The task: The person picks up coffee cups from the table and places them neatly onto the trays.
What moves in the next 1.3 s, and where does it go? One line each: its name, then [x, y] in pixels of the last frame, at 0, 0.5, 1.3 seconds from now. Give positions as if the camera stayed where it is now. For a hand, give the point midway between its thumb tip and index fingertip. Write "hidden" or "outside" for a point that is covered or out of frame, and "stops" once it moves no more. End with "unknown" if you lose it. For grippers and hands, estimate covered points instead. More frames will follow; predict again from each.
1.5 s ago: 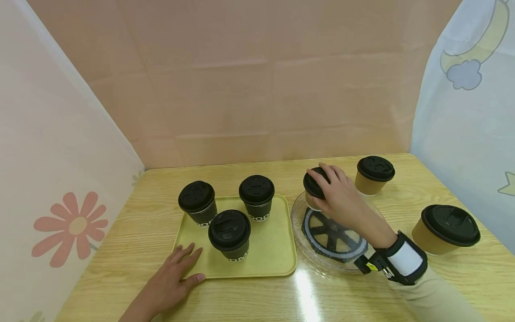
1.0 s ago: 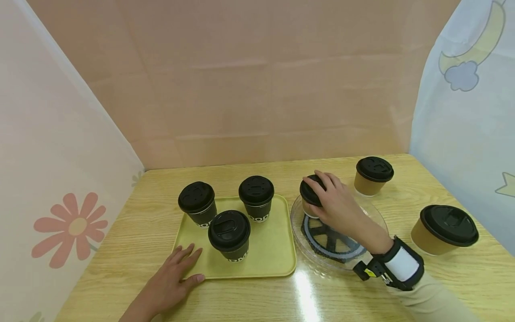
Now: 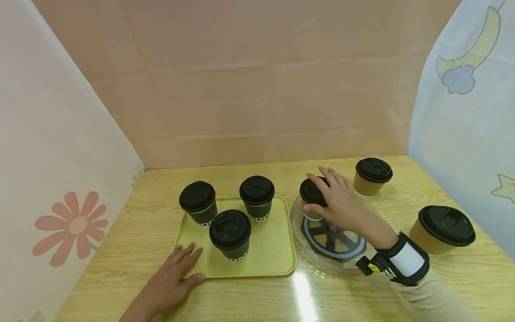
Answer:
right hand: [312, 192] [334, 174] [360, 165]

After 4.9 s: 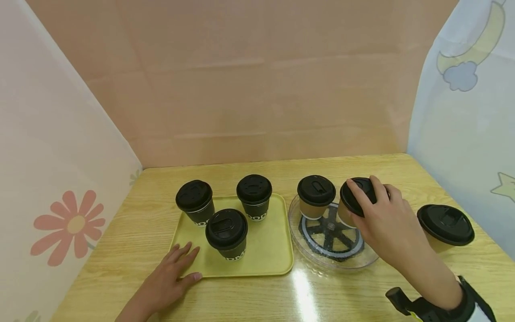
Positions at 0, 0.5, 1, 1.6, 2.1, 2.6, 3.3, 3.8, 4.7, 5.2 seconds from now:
brown coffee cup with black lid: [358, 202] [344, 220] [333, 232] stops
right hand: [357, 201] [339, 217] [325, 229] [320, 231] [324, 233] [388, 215] [428, 213] [432, 215] stops

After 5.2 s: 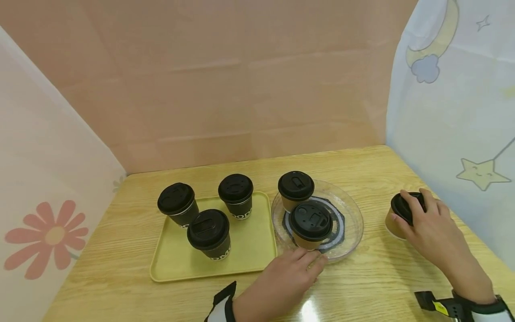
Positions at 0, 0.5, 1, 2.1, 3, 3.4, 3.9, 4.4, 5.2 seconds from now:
brown coffee cup with black lid: [295, 191] [295, 191] [298, 188] [310, 185] [313, 184] [317, 184] [325, 187] [331, 191] [330, 190]
brown coffee cup with black lid: [310, 225] [310, 225] [307, 224] [295, 213] [292, 210] [293, 208] [292, 201] stops
left hand: [327, 272] [329, 265] [321, 265] [288, 249] [319, 262] [316, 263] [299, 254] [289, 246] [289, 246]

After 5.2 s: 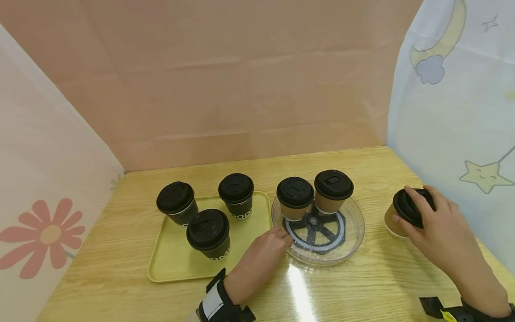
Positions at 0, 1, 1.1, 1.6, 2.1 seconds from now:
brown coffee cup with black lid: [410, 213] [337, 223] [332, 225] [325, 228] [323, 228]
right hand: [406, 202] [327, 221] [322, 222] [316, 226] [313, 228]

